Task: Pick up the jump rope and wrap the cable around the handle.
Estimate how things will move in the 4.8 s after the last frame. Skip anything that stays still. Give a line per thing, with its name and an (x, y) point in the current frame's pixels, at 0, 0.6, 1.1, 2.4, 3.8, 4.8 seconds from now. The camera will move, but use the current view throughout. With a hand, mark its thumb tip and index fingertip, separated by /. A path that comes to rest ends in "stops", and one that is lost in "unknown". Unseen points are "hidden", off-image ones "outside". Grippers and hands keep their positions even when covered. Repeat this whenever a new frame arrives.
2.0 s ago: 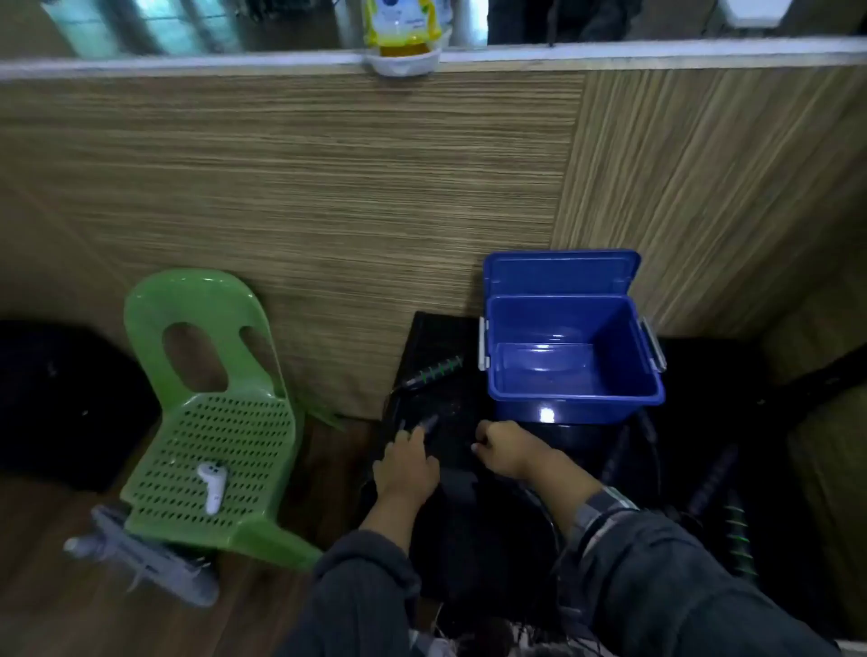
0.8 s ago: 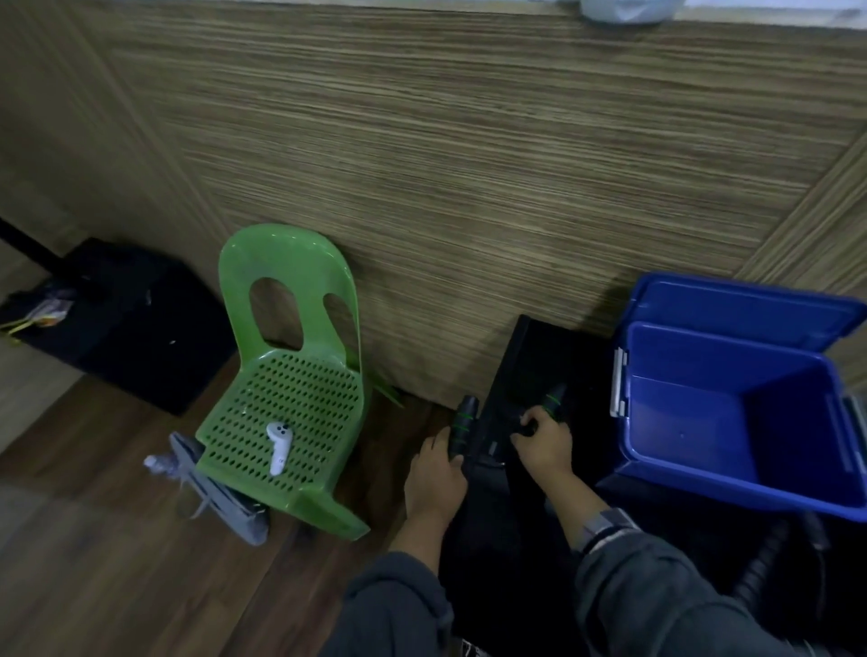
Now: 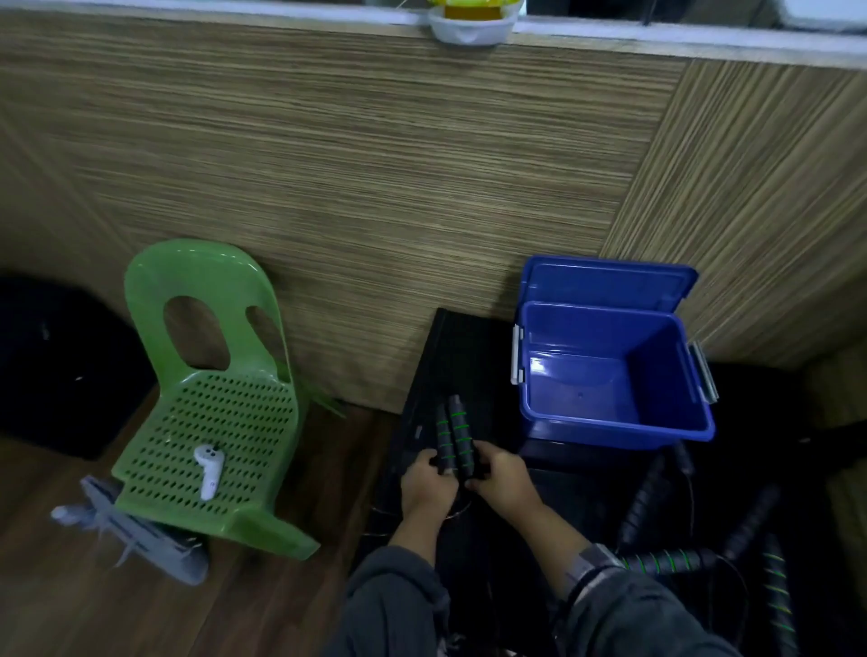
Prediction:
jump rope with green-striped black handles: (454, 438) (432, 444) (435, 450) (446, 427) (599, 197) (506, 230)
left hand: (448, 471)/(435, 455) (427, 475)/(414, 477) (446, 476)/(434, 484) (452, 451)/(421, 402) (627, 216)/(628, 163) (532, 257)/(542, 209)
right hand: (474, 486)/(469, 445) (438, 495)/(463, 445) (456, 496)/(463, 437) (479, 428)/(469, 407) (615, 267)/(593, 278) (662, 331)/(671, 352)

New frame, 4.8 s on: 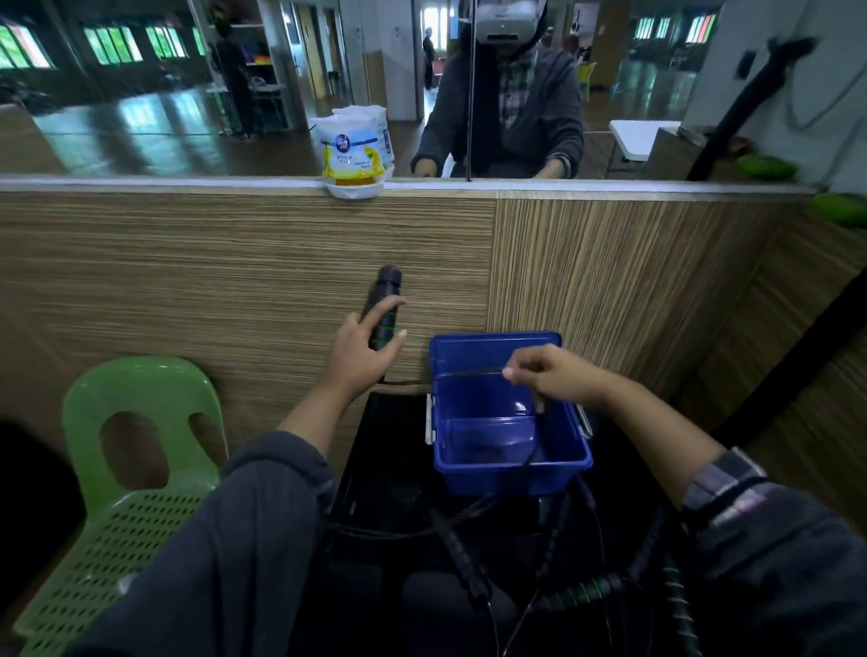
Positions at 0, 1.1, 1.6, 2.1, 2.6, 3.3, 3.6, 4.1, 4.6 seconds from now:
jump rope with green-striped black handles: (382, 314) (484, 314) (408, 272) (419, 323) (513, 388) (459, 281) (434, 273) (456, 342) (497, 408)
left hand: (406, 332)/(407, 298) (489, 328)/(479, 278) (419, 270)/(396, 259) (409, 309)/(402, 301) (518, 393)/(508, 356) (464, 278)/(438, 260) (430, 265)/(402, 255) (452, 325)/(446, 308) (503, 402)/(502, 364)
right hand: (504, 374)/(514, 388) (514, 344)/(496, 355) (473, 373)/(467, 397) (462, 350)/(460, 366) (520, 330)/(519, 345) (487, 351)/(477, 373) (464, 369)/(453, 391) (464, 365)/(470, 379) (516, 373)/(514, 372)

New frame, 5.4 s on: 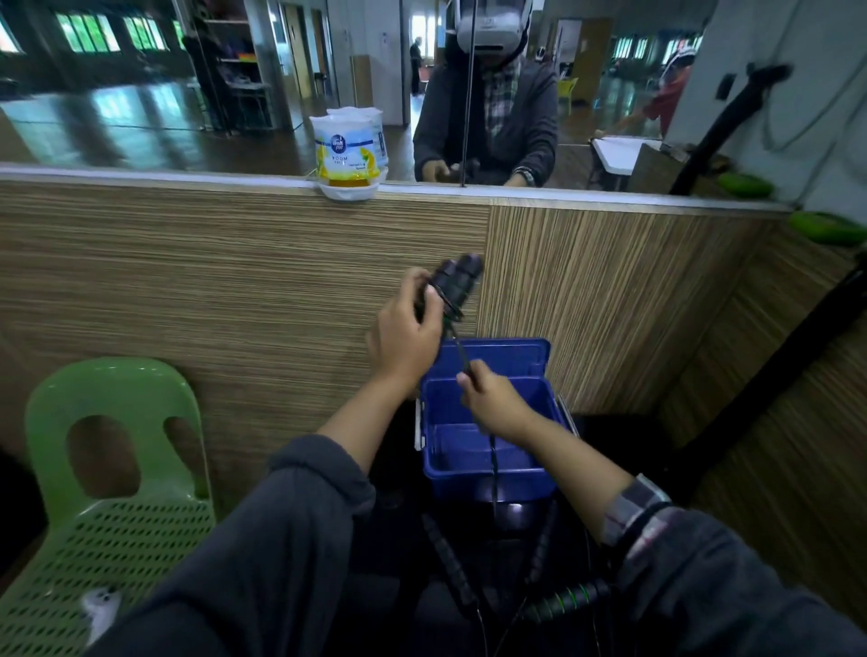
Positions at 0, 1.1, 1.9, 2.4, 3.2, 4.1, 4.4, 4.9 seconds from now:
jump rope with green-striped black handles: (446, 293) (396, 336) (484, 383) (419, 299) (449, 373) (460, 336) (433, 336) (422, 368)
left hand: (429, 287)/(426, 276) (386, 327)/(375, 322) (484, 378)/(481, 343) (428, 293)/(405, 275) (446, 365)/(443, 339) (461, 323)/(448, 301) (430, 323)/(420, 316) (423, 362)/(409, 343)
right hand: (456, 371)/(462, 387) (448, 378)/(459, 393) (504, 356)/(489, 354) (469, 382)/(479, 392) (473, 349)/(478, 366) (488, 367)/(478, 384) (470, 415)/(472, 405) (455, 408)/(435, 393)

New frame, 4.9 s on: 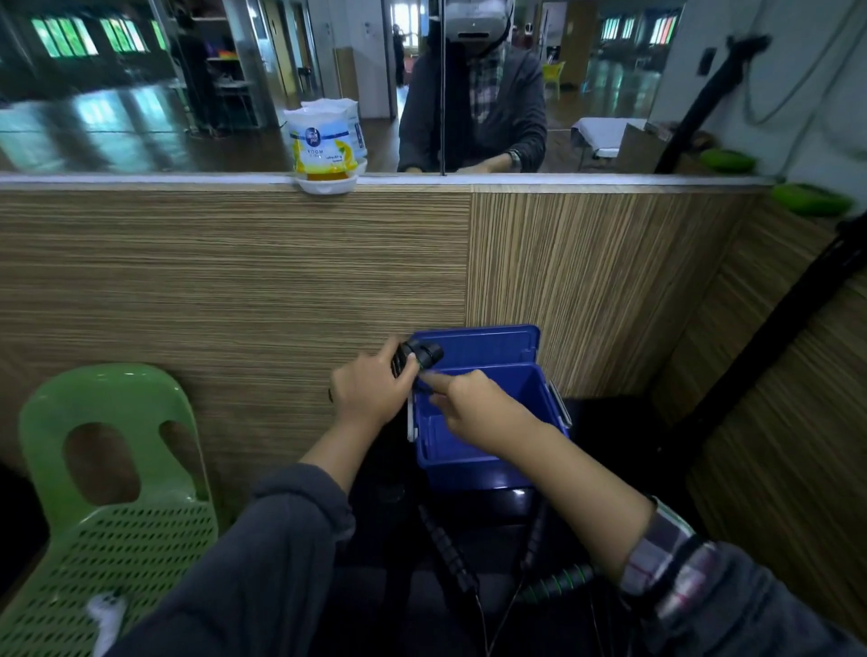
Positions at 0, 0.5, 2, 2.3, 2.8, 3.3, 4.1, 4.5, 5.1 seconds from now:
jump rope with green-striped black handles: (408, 359) (421, 404) (459, 413) (459, 412) (471, 397) (459, 381) (448, 355) (462, 374) (465, 365)
left hand: (409, 353)/(395, 336) (419, 386)/(418, 384) (463, 410)/(452, 369) (462, 410)/(467, 382) (473, 378)/(476, 353) (464, 371)/(460, 332) (447, 358)/(439, 303) (442, 363)/(454, 314) (437, 356)/(444, 357)
right hand: (442, 397)/(421, 383) (430, 379)/(433, 390) (468, 361)/(489, 386) (474, 382)/(482, 386) (472, 355)/(488, 369) (476, 349)/(476, 359) (478, 349)/(464, 335) (482, 372)/(489, 374) (498, 319)/(458, 339)

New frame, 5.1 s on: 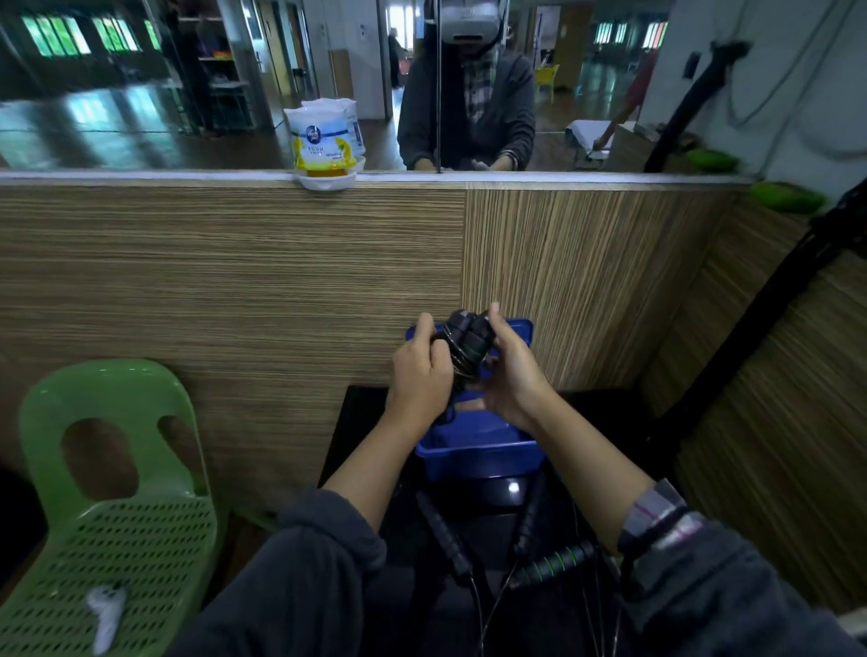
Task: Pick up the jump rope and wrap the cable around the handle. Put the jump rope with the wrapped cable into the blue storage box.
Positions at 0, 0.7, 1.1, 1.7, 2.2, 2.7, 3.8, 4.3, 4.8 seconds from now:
jump rope with green-striped black handles: (461, 352) (467, 365) (468, 356) (457, 370) (455, 390) (450, 398) (441, 418) stops
left hand: (433, 343)/(440, 345) (488, 302)/(473, 311) (497, 302)/(478, 307) (451, 323)/(465, 340) (448, 351)/(443, 366) (443, 367)/(435, 381) (425, 396)/(414, 373) (456, 466)/(444, 431) (449, 543)/(444, 506)
right hand: (492, 308)/(453, 327) (485, 297)/(455, 319) (485, 305)/(453, 320) (454, 340)/(450, 339) (458, 366)/(453, 365) (454, 377)/(448, 372) (451, 408)/(457, 410) (515, 435)/(516, 422) (503, 516)/(516, 489)

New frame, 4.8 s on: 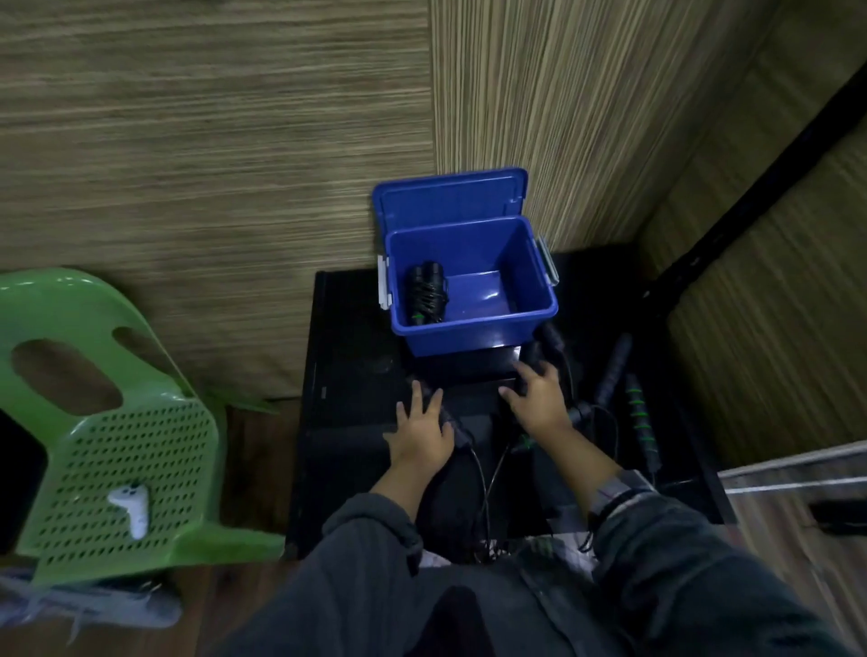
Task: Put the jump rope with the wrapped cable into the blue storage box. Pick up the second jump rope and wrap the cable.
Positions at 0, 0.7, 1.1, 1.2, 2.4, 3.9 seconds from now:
jump rope with dark blue-black handles: (488, 417) (468, 415) (443, 415) (438, 415) (431, 422) (431, 391)
left hand: (448, 421)/(439, 387) (414, 431)/(436, 399) (420, 443)/(429, 408) (418, 442)/(425, 410) (430, 437)/(418, 394) (423, 408)/(432, 363)
right hand: (501, 391)/(512, 362) (481, 416)/(482, 390) (470, 421)/(453, 396) (459, 425)/(460, 394) (480, 442)/(468, 436) (463, 378)/(456, 376)

